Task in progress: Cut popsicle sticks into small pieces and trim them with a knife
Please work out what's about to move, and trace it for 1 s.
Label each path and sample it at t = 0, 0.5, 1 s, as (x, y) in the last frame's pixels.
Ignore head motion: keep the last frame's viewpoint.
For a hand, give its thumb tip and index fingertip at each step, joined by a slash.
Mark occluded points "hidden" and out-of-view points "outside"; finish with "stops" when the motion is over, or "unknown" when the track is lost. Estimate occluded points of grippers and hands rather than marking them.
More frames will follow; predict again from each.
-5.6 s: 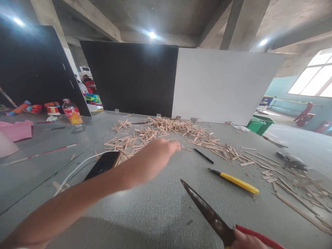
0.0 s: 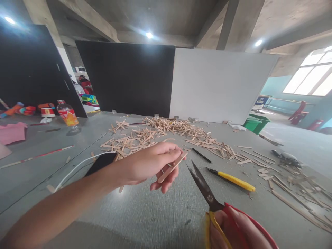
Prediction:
wooden popsicle stick: (172, 167) (188, 176) (193, 176)
left hand: (184, 151)/(184, 163) (191, 175)/(193, 183) (195, 175)/(195, 185)

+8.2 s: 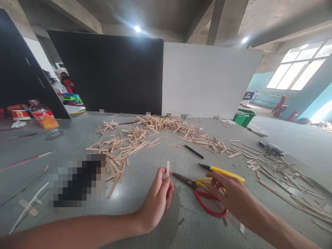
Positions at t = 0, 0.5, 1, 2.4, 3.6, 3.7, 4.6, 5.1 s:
yellow utility knife: (223, 173) (205, 165) (201, 206) (206, 208) (219, 221) (218, 221) (216, 216) (220, 213)
wooden popsicle stick: (168, 174) (170, 174) (174, 176) (181, 183) (184, 185) (183, 184) (186, 183) (194, 200)
left hand: (172, 178)/(173, 181) (174, 178)/(176, 177) (176, 180)/(177, 179) (188, 193)/(189, 195) (190, 199)/(190, 200) (189, 197)/(189, 200) (187, 192)/(191, 196) (189, 209)/(198, 205)
right hand: (209, 181)/(208, 181) (220, 171)/(218, 167) (203, 214)/(200, 211) (197, 200)/(190, 192) (197, 201)/(192, 199) (197, 202)/(192, 198) (204, 197)/(202, 183) (201, 190)/(198, 187)

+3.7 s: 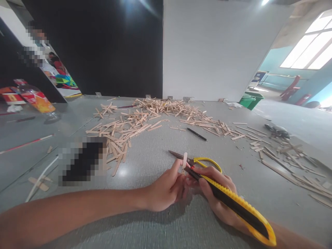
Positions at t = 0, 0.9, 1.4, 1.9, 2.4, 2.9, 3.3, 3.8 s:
yellow utility knife: (231, 201) (232, 199) (228, 194) (224, 191) (235, 199) (225, 198) (225, 198) (227, 194)
wooden popsicle stick: (185, 163) (188, 163) (195, 177) (194, 178) (182, 163) stops
left hand: (191, 175)/(191, 177) (189, 171)/(193, 174) (191, 186)/(200, 182) (189, 186)/(193, 188) (186, 170)/(186, 171) (188, 171)/(187, 170) (188, 173)/(187, 172) (189, 173)/(188, 173)
right hand: (199, 179)/(194, 176) (206, 175)/(205, 162) (203, 168)/(200, 166) (200, 167)/(196, 165) (203, 173)/(196, 166) (197, 179)/(191, 170) (195, 177)/(189, 170) (195, 174)/(188, 169)

